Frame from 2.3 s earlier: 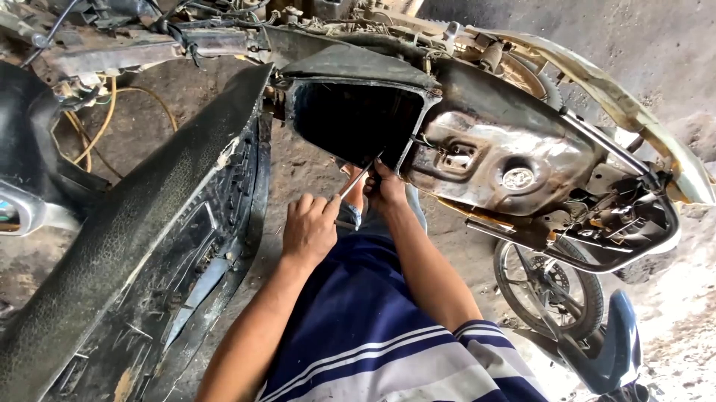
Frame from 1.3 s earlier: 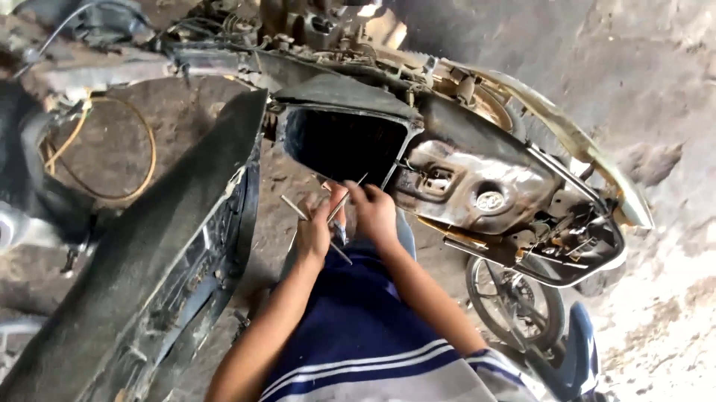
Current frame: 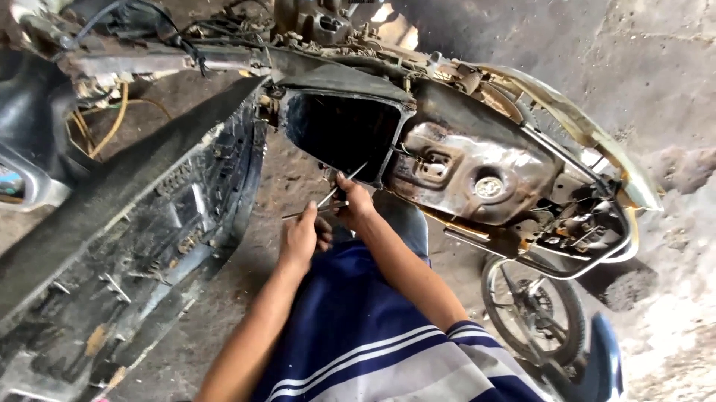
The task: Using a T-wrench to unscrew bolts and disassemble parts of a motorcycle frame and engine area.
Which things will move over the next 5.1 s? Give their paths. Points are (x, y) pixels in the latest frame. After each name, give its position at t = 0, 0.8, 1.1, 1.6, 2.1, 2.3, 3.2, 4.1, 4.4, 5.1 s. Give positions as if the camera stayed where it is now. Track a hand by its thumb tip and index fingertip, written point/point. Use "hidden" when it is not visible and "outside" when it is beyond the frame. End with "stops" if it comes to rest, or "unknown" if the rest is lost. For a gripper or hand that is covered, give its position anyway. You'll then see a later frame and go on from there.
left hand: (313, 203)/(324, 225) (308, 208)/(329, 232) (302, 225)/(295, 230) (333, 261)/(342, 234) (290, 201)/(268, 194) (333, 252)/(329, 251) (327, 239)/(326, 237) (315, 231)/(314, 231) (307, 225)/(306, 217) (306, 209)/(303, 200)
right hand: (339, 175)/(333, 188) (341, 180)/(334, 192) (342, 176)/(335, 188) (346, 176)/(340, 189) (341, 184)/(334, 190) (338, 176)/(331, 184) (334, 179)/(330, 190) (345, 173)/(342, 183) (353, 168)/(345, 179) (373, 166)/(362, 164)

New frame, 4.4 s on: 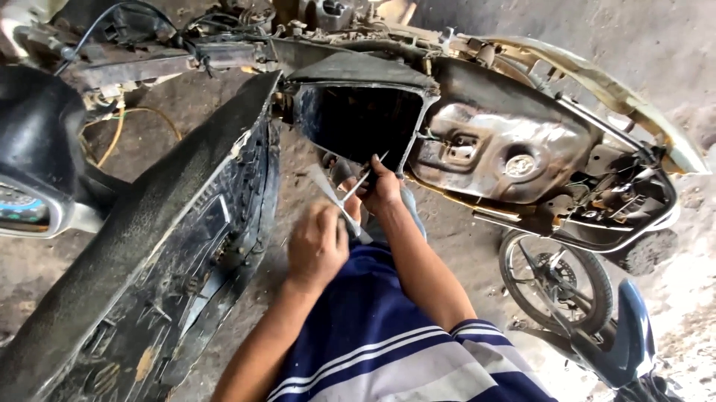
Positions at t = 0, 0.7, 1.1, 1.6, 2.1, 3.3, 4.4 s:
metal T-handle socket wrench: (358, 184) (341, 183) (340, 176) (336, 183) (314, 192) (326, 213) (399, 197)
left hand: (343, 220)/(341, 212) (336, 203)/(330, 193) (326, 193)/(323, 181) (323, 201)/(320, 191) (269, 231)/(274, 228) (272, 260)/(277, 256) (370, 234)/(375, 226)
right hand: (374, 155)/(366, 167) (389, 151)/(379, 150) (385, 152)/(381, 148) (383, 152)/(377, 145) (380, 154)/(376, 152) (387, 156)/(391, 165) (392, 171)/(393, 174)

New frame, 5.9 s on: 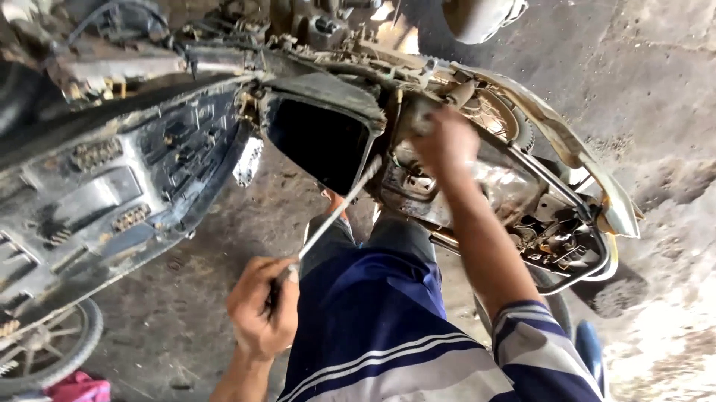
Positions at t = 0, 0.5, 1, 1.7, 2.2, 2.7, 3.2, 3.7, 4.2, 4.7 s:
metal T-handle socket wrench: (331, 219) (347, 141) (285, 192) (280, 147) (282, 139) (282, 139) (282, 139) (282, 139) (284, 143) (286, 147)
left hand: (290, 269)/(295, 262) (313, 187)/(322, 178) (256, 211)/(253, 205) (268, 170)/(252, 158) (411, 97)/(402, 95) (416, 93)/(417, 102) (416, 93)/(416, 104) (417, 98)/(418, 114) (369, 60)/(366, 47) (282, 164)/(281, 147)
right hand: (409, 125)/(426, 131) (401, 115)/(412, 115) (406, 113)/(410, 108) (416, 80)/(419, 88) (424, 88)/(423, 94) (414, 94)/(417, 102) (415, 100)/(411, 107) (420, 105)/(414, 115) (453, 111)/(452, 133) (378, 225)/(377, 233)

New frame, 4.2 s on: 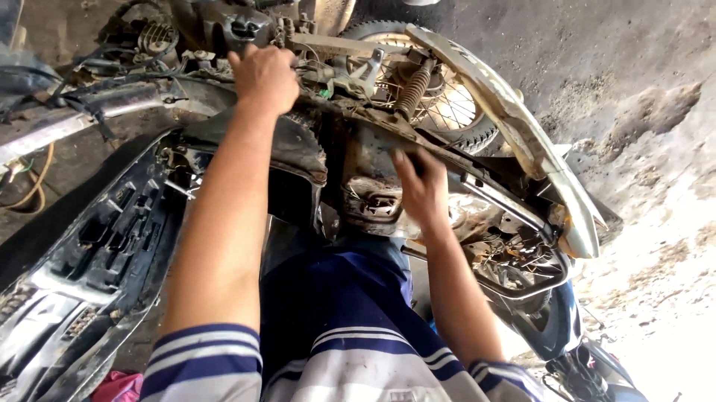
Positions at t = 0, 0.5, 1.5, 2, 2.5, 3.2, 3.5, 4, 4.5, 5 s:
metal T-handle socket wrench: (228, 181) (232, 179) (268, 238) (286, 162) (289, 165) (293, 174) (300, 178) (309, 165) (291, 170) (283, 163)
black plastic storage box with hinged seat: (285, 184) (285, 184) (266, 183) (271, 171) (271, 170) stops
left hand: (297, 79)/(290, 62) (232, 202)/(226, 187) (221, 337)/(238, 269) (267, 212)/(269, 191) (266, 214)/(275, 195) (268, 213)/(274, 190) (255, 217)/(252, 200) (267, 191)/(257, 169) (259, 235)/(251, 199) (267, 195)/(257, 193)
right hand: (393, 155)/(399, 171) (345, 247)/(346, 253) (287, 194)/(268, 208) (281, 166)/(273, 177) (282, 171)/(276, 180) (278, 229)/(296, 197) (265, 286)/(293, 209) (216, 217)/(245, 202) (260, 164)/(247, 183) (272, 170)/(267, 186)

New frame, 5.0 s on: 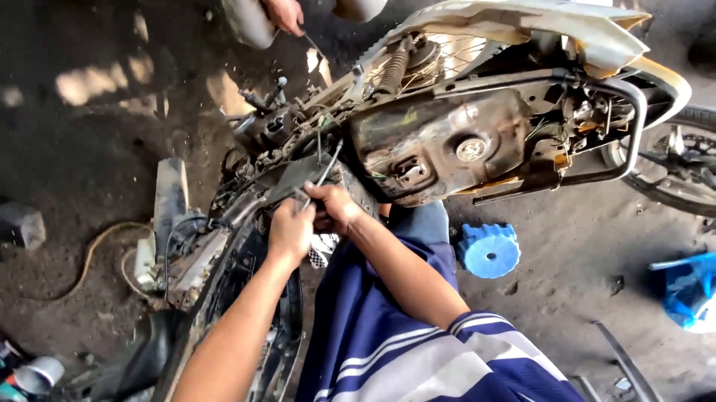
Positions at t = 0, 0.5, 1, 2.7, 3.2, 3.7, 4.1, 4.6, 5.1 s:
metal T-handle socket wrench: (320, 181) (327, 179) (315, 183) (298, 198) (302, 201) (299, 197) stops
left hand: (314, 208)/(310, 211) (313, 221)/(318, 208) (297, 211)/(273, 199) (265, 211)/(297, 229) (270, 216)/(293, 235) (265, 212)/(291, 233) (285, 216)/(289, 235) (264, 209)/(285, 231) (268, 220)/(280, 239)
right hand: (306, 187)/(310, 200) (304, 181)/(310, 198) (301, 182)/(307, 197) (298, 178)/(304, 192) (301, 177)/(306, 190) (301, 173)/(303, 185) stops

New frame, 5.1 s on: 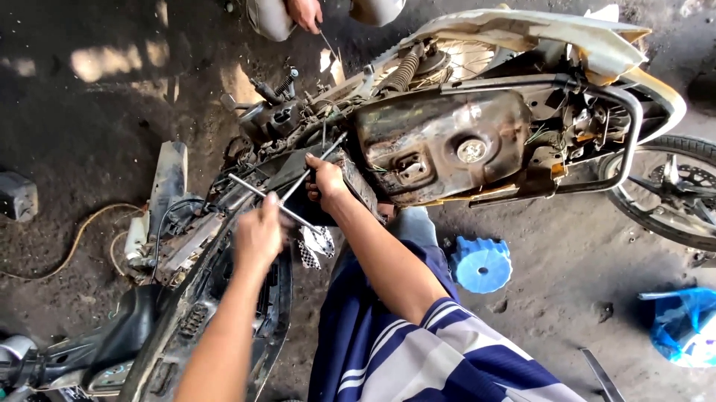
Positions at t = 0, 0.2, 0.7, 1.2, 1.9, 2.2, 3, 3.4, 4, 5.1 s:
metal T-handle socket wrench: (302, 178) (302, 180) (302, 176) (298, 177) (298, 176) (300, 176) (302, 178) (303, 175) (315, 164) (318, 273)
black plastic storage box with hinged seat: (310, 185) (310, 185) (310, 185) (310, 185) (310, 185) (310, 185) (310, 185) (310, 185) (319, 186) (322, 194)
left hand: (269, 198)/(279, 218) (285, 213)/(264, 201) (289, 202)/(282, 221) (267, 188)/(289, 219) (278, 203)/(261, 197) (273, 211)/(259, 195) (300, 242)/(306, 234) (298, 220)/(312, 205) (298, 181)/(295, 182) (302, 329)/(306, 304)
right hand: (307, 157)/(306, 170) (308, 157)/(306, 170) (307, 155)/(306, 169) (305, 155)/(303, 167) (307, 154)/(304, 167) (309, 152)/(306, 166) (309, 148)/(306, 163) (312, 144)/(308, 160) (334, 154)/(333, 169) (410, 164)/(410, 165)

